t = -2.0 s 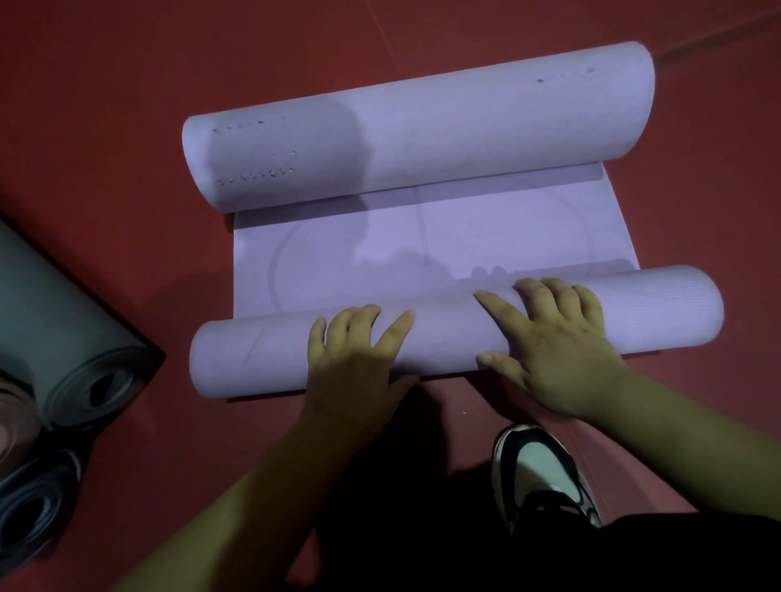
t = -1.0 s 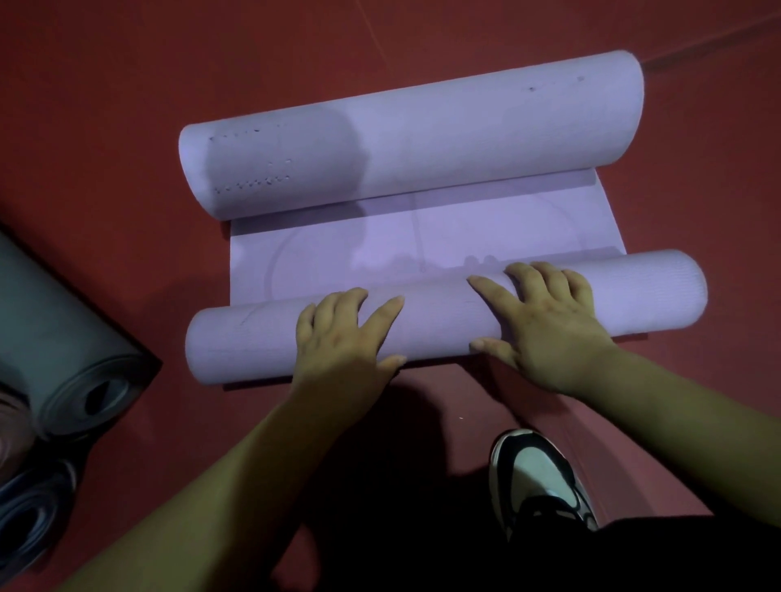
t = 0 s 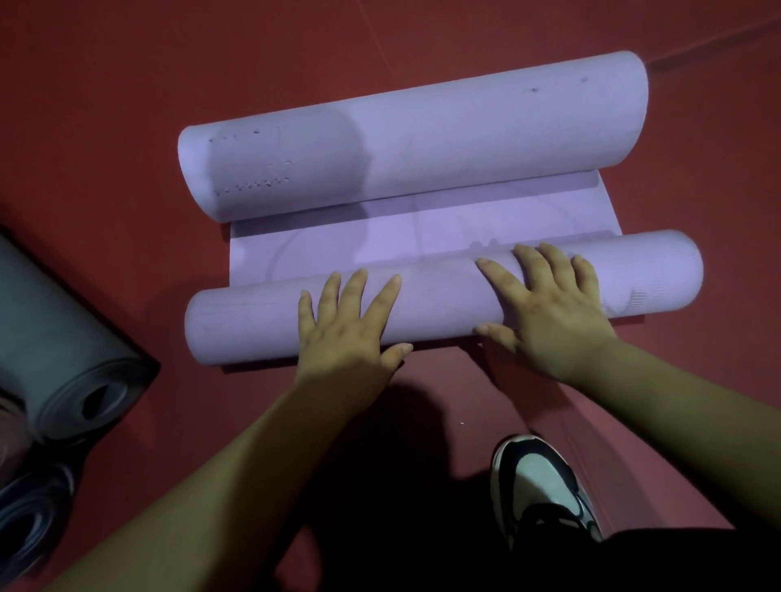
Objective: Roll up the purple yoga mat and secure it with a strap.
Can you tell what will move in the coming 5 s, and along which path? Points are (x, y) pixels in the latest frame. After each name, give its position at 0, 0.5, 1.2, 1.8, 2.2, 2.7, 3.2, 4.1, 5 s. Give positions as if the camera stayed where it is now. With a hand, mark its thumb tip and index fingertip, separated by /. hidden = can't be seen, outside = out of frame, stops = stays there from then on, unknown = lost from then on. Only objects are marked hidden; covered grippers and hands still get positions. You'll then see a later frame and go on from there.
purple yoga mat: (433, 248) (431, 241) (429, 228) (425, 221) (433, 241) (452, 348) (454, 341) (446, 317) (440, 304)
left hand: (408, 346)/(388, 279) (411, 335)/(392, 266) (410, 321)/(392, 257) (409, 300)/(391, 219) (402, 313)/(387, 244) (413, 422)/(395, 343) (420, 371)/(393, 322) (415, 324)/(388, 262) (415, 313)/(389, 256)
right hand: (478, 325)/(489, 263) (476, 314)/(485, 253) (472, 289)/(476, 221) (467, 278)/(473, 209) (471, 298)/(476, 234) (491, 410)/(485, 332) (482, 376)/(488, 308) (465, 324)/(477, 263) (458, 298)/(471, 238)

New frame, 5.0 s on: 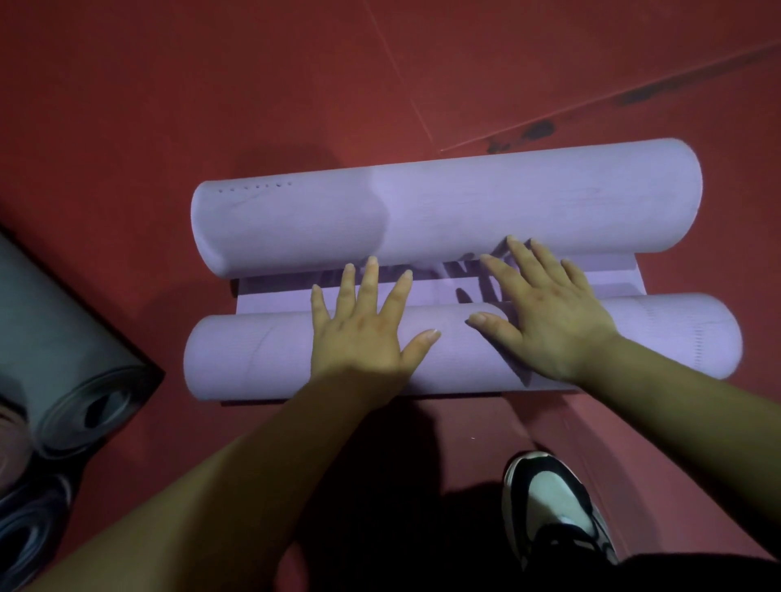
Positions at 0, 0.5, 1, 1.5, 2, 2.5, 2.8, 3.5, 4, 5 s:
purple yoga mat: (456, 317) (453, 308) (451, 294) (450, 283) (449, 273) (449, 260) (449, 254) (466, 306) (466, 371) (457, 345)
left hand: (431, 326)/(404, 268) (428, 320)/(402, 261) (428, 289)/(400, 236) (427, 281)/(401, 231) (431, 285)/(406, 230) (424, 291)/(405, 228) (425, 275)/(402, 212) (432, 371)/(414, 283) (441, 447)/(418, 355) (431, 337)/(398, 280)
right hand: (476, 312)/(487, 252) (471, 298)/(484, 238) (471, 286)/(485, 231) (470, 274)/(484, 222) (468, 267)/(482, 217) (464, 257)/(476, 208) (468, 316)/(467, 224) (502, 382)/(474, 296) (482, 409)/(482, 341) (469, 325)/(478, 275)

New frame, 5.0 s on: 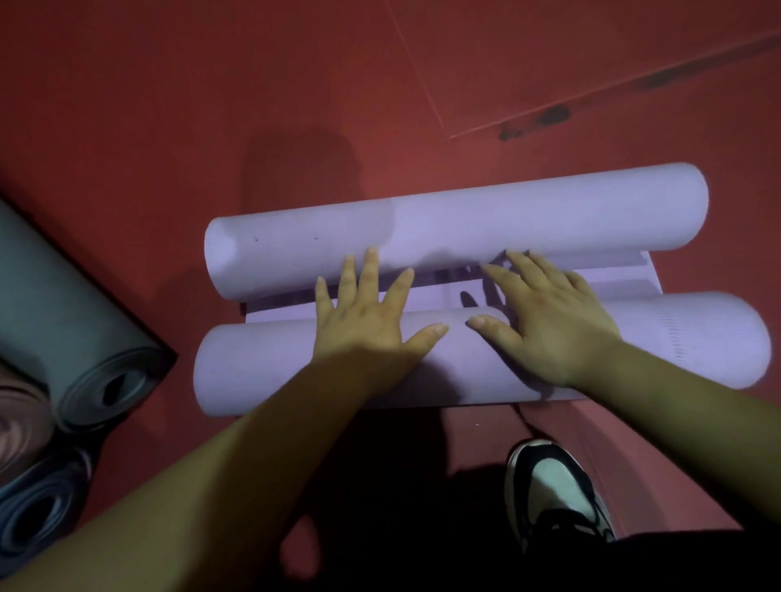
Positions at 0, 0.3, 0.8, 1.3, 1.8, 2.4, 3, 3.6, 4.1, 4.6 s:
purple yoga mat: (464, 332) (468, 322) (463, 308) (460, 294) (457, 285) (459, 270) (456, 245) (457, 238) (458, 234) (474, 360)
left hand: (438, 324)/(407, 267) (437, 319)/(406, 264) (431, 305)/(403, 256) (431, 283)/(400, 236) (433, 266)/(400, 223) (436, 273)/(405, 218) (442, 274)/(410, 201) (432, 292)/(405, 194) (418, 288)/(404, 195) (430, 421)/(417, 317)
right hand: (477, 313)/(487, 263) (482, 292)/(488, 246) (477, 275)/(488, 231) (472, 270)/(483, 226) (474, 264)/(482, 224) (471, 247)/(480, 205) (465, 250)/(476, 190) (472, 277)/(470, 189) (482, 293)/(469, 192) (512, 420)/(479, 319)

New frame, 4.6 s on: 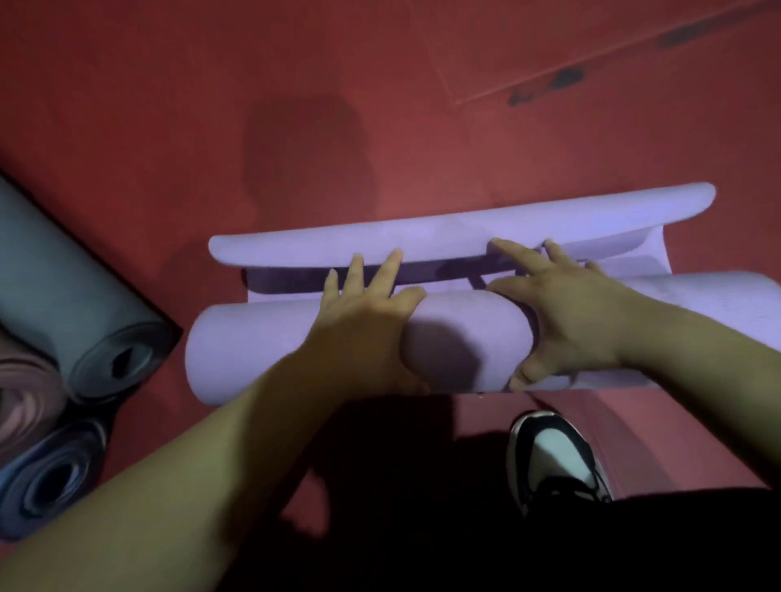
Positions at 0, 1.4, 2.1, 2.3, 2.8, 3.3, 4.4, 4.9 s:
purple yoga mat: (478, 332) (475, 311) (470, 289) (475, 278) (474, 274) (476, 290) (389, 351) hidden
left hand: (433, 392)/(421, 290) (442, 291)/(415, 229) (430, 251)/(403, 194) (439, 279)/(413, 224) (442, 251)/(408, 193) (420, 272)/(393, 248) (145, 270)/(142, 275) unknown
right hand: (515, 391)/(484, 291) (483, 281)/(500, 220) (480, 259)/(505, 206) (480, 226)/(506, 173) (480, 239)/(511, 208) (468, 325)/(469, 236) (234, 313)/(234, 203) unknown

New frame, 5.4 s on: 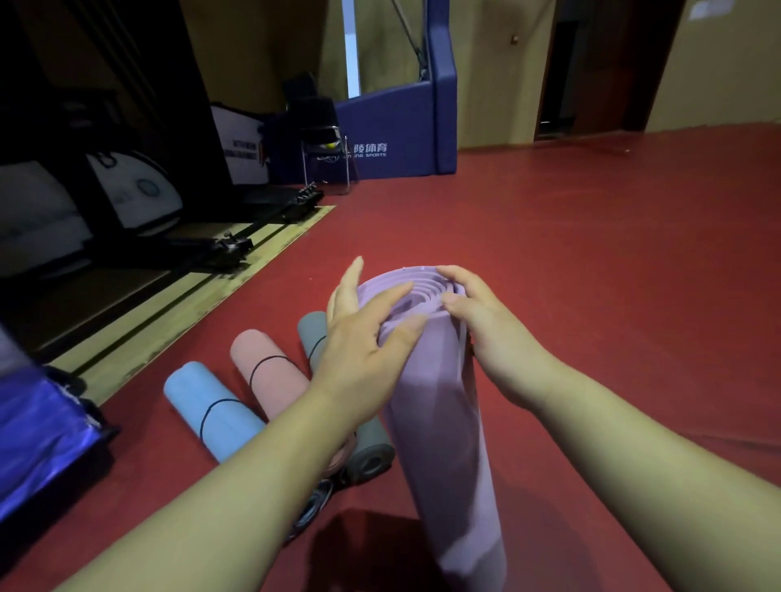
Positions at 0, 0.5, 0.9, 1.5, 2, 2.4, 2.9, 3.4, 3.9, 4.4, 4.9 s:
purple yoga mat: (445, 433) (449, 418) (462, 419) (487, 453) (318, 483) (175, 563) outside outside (232, 531) (400, 488) (411, 457)
black elastic strap: hidden hidden hidden hidden hidden outside outside outside outside (309, 321) (347, 338)
left hand: (422, 316)/(412, 284) (416, 296)/(415, 274) (452, 304)/(447, 277) (480, 322)/(478, 288) (164, 349)/(185, 342) outside outside outside (92, 426)/(99, 433) (320, 330)/(317, 349) (370, 372)/(371, 345)
right hand: (444, 297)/(428, 271) (450, 282)/(442, 273) (479, 289)/(471, 277) (522, 310)/(509, 290) (226, 377)/(244, 348) outside/(59, 535) outside outside (126, 495)/(140, 415) (327, 450)/(358, 283) (396, 407)/(399, 255)

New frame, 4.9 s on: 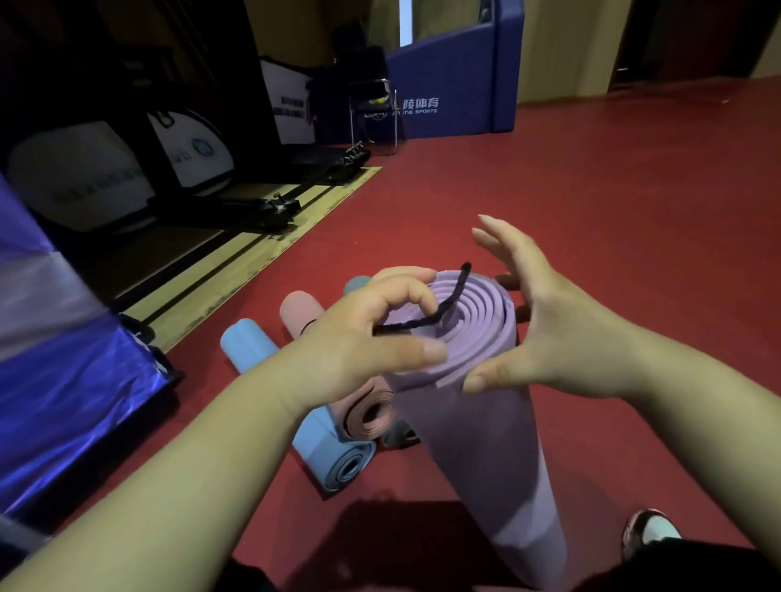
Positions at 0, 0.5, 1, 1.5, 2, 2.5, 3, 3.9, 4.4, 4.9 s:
purple yoga mat: (488, 449) (490, 437) (494, 430) (503, 415) (497, 417) (483, 408) (470, 405) (498, 396) (502, 410) (480, 466)
black elastic strap: (437, 315) (451, 321) (458, 314) (470, 296) (454, 284) (471, 362) (480, 424) (506, 435) (508, 453) (471, 550)
left hand: (447, 352)/(446, 320) (454, 393)/(446, 339) (467, 381)/(442, 335) (456, 325)/(424, 320) (458, 351)/(411, 331) (448, 428)/(417, 371) (462, 477)/(434, 404) (467, 358)/(411, 280) (463, 328)/(424, 270) (451, 370)/(435, 282)
right hand: (472, 392)/(478, 216) (489, 312)/(479, 224) (487, 236)/(491, 252) (517, 226)/(545, 250) (481, 274)/(533, 268) (491, 388)/(520, 338) (507, 463)/(520, 393) (509, 343)/(516, 314) (510, 344)/(552, 222) (480, 404)/(500, 271)

